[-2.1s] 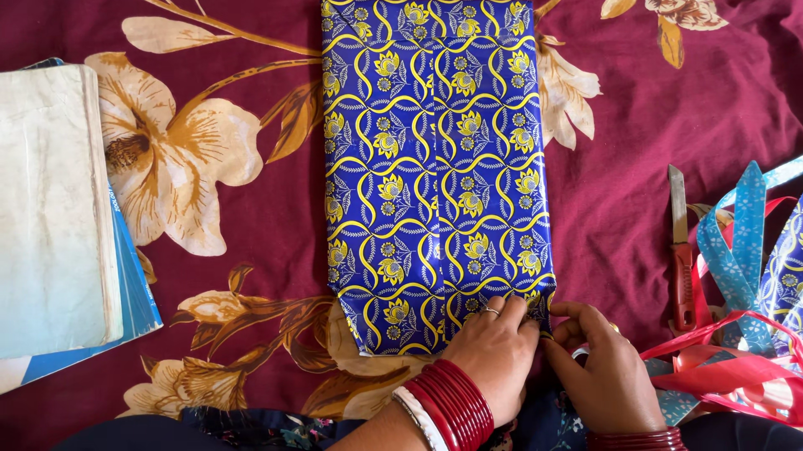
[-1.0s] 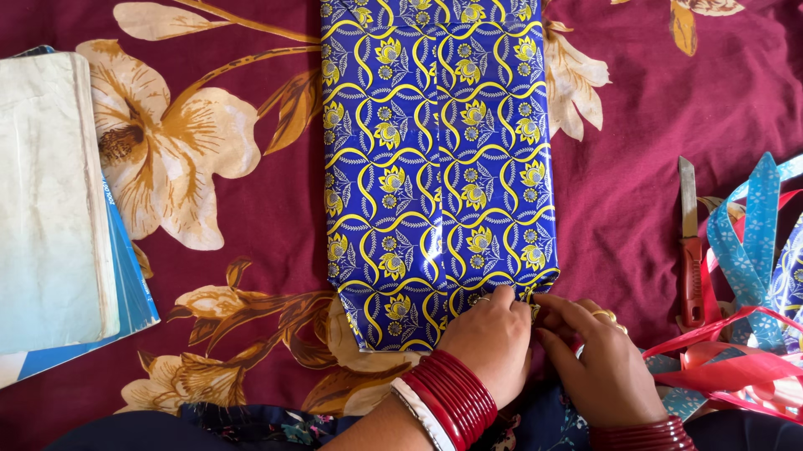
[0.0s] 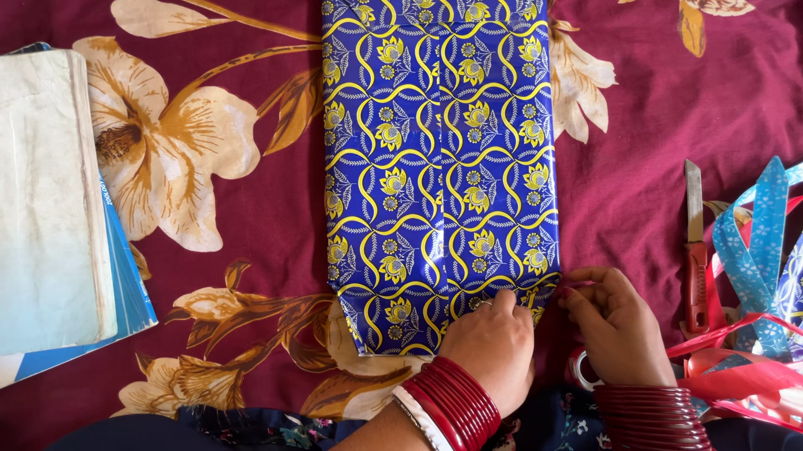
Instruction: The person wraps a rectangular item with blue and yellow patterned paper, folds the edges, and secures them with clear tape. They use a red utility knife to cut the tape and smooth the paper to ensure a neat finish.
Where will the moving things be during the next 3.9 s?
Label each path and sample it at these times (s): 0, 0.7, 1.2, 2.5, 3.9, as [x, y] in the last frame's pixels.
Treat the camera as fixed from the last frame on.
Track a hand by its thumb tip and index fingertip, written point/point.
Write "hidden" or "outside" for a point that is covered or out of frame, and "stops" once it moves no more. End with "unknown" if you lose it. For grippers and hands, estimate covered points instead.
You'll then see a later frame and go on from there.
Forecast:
left hand: [518, 357]/[514, 332] [518, 336]/[512, 317] [362, 326]/[367, 318] [365, 324]/[353, 318] [367, 325]/[361, 320]
right hand: [571, 298]/[571, 278] [543, 296]/[540, 287] [532, 313]/[529, 300] [542, 329]/[526, 311] [425, 368]/[414, 292]

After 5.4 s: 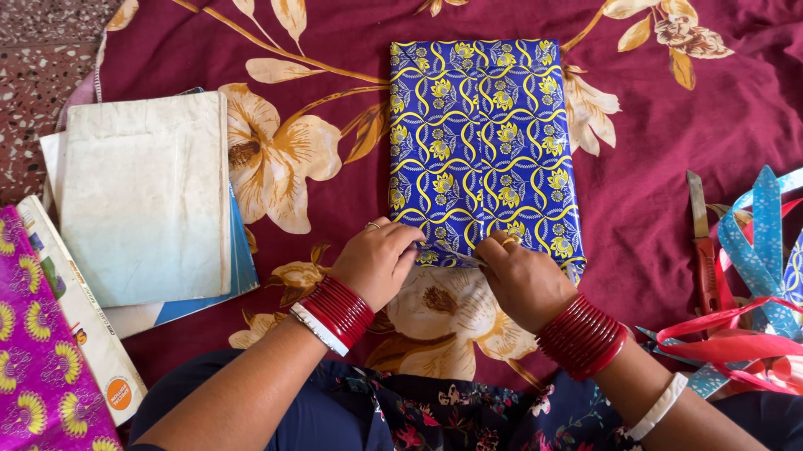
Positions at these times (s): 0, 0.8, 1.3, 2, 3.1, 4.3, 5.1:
blue and yellow paper-wrapped package: [483, 157] [481, 153] [481, 154] [482, 150] [476, 154] [470, 163] [462, 160]
left hand: [414, 255]/[417, 239] [421, 251]/[415, 241] [420, 250]/[412, 242] [422, 248]/[413, 239] [418, 228]/[407, 231] [431, 247]/[425, 236] [453, 227]/[382, 189]
right hand: [483, 263]/[483, 255] [473, 274]/[472, 249] [571, 299]/[585, 260] [572, 261]/[565, 246] [554, 227]/[559, 224] [540, 225]/[563, 216] [488, 242]/[512, 242]

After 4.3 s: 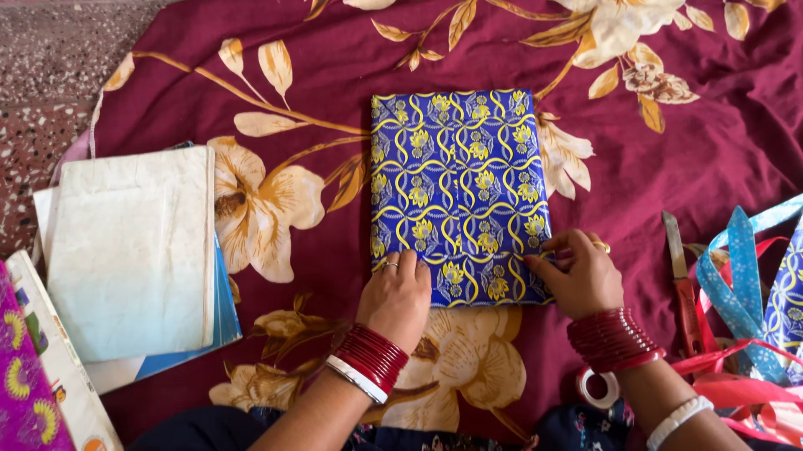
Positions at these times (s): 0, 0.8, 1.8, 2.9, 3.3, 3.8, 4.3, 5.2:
blue and yellow paper-wrapped package: [459, 198] [452, 196] [451, 199] [492, 235] [492, 237] [495, 235] [487, 237] [492, 241]
left hand: [422, 281]/[417, 270] [444, 260]/[374, 224] [445, 258]/[375, 218] [424, 244]/[406, 204] [413, 233]/[399, 192] [426, 238]/[410, 195] stops
right hand: [531, 258]/[553, 249] [479, 275]/[504, 274] [554, 136]/[560, 138] [437, 234]/[437, 195] [433, 241]/[430, 201] [432, 241]/[428, 202] [584, 258]/[580, 234] [668, 370]/[672, 356]

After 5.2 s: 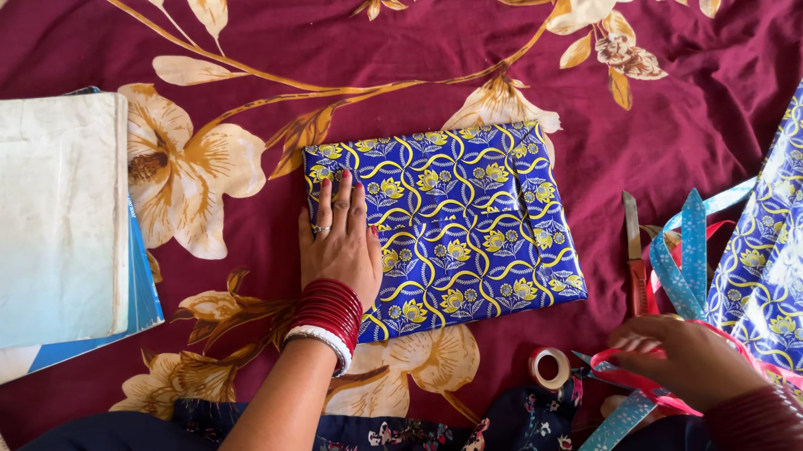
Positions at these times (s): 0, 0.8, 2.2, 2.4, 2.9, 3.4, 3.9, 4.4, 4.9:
clear tape roll with red core: [548, 367] [497, 308] [437, 283] [430, 292] [403, 320] [399, 321] [415, 312] [431, 283] [498, 237]
left hand: [370, 231]/[354, 180] [372, 229]/[354, 180] [380, 223]/[355, 174] [377, 224]/[352, 172] [362, 205]/[353, 165] [357, 201]/[352, 167] [326, 190]/[335, 165] [337, 172]/[337, 151] [429, 235]/[419, 179]
right hand: [610, 359]/[615, 344] [507, 302]/[501, 282] [430, 278]/[426, 262] [427, 294]/[424, 269] [412, 313]/[404, 291] [408, 317]/[400, 294] [428, 305]/[421, 283] [441, 282]/[442, 258] [504, 234]/[514, 214]

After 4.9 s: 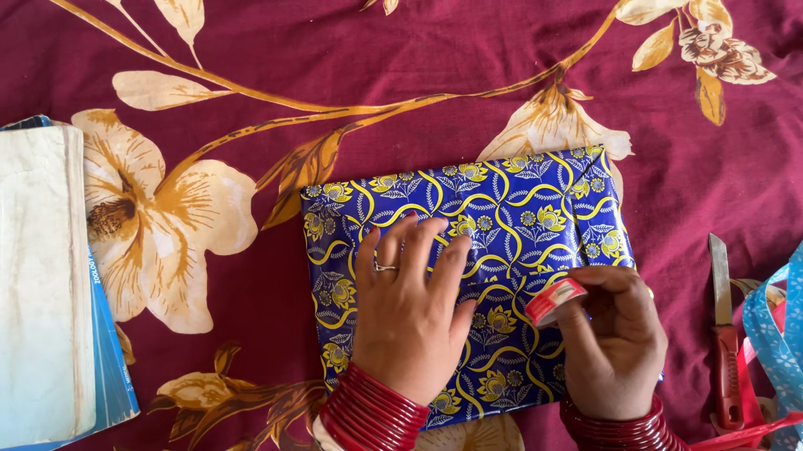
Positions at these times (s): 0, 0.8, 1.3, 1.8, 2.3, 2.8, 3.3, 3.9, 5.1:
blue and yellow paper-wrapped package: [474, 286] [473, 284] [468, 301] stops
clear tape roll with red core: [556, 302] [579, 297] [538, 308] [531, 309] [519, 305] outside outside outside outside
left hand: [472, 300]/[464, 236] [484, 293]/[484, 273] [506, 304]/[496, 276] [515, 328]/[509, 305] [511, 294]/[525, 266] outside/[623, 440] outside unknown
right hand: [561, 297]/[576, 274] [585, 291]/[601, 271] [549, 312]/[567, 287] [541, 319]/[575, 291] [524, 342]/[554, 296] outside outside outside outside

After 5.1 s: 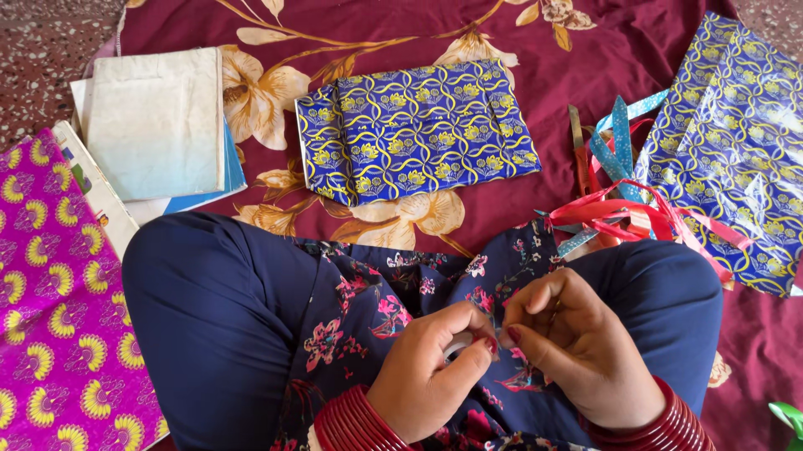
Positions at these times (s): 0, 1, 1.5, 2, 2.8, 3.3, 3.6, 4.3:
clear tape roll with red core: [474, 343] [427, 176] hidden hidden [414, 162] [410, 171] [413, 171] hidden
red-handled utility knife: [580, 153] [580, 164] [522, 131] [456, 157] [452, 162] [447, 166] [445, 164] [470, 162]
left hand: [487, 349]/[487, 351] [435, 162]/[440, 162] [431, 144]/[438, 147] [419, 149]/[420, 145] [420, 152]/[426, 145] [417, 153]/[428, 143] [420, 154]/[429, 144] [430, 156]/[433, 128]
right hand: [518, 338]/[535, 313] [577, 169]/[590, 150] [528, 139]/[527, 130] [463, 158]/[458, 153] [459, 165]/[453, 154] [456, 171]/[445, 154] [455, 171]/[442, 150] [457, 173]/[452, 168]

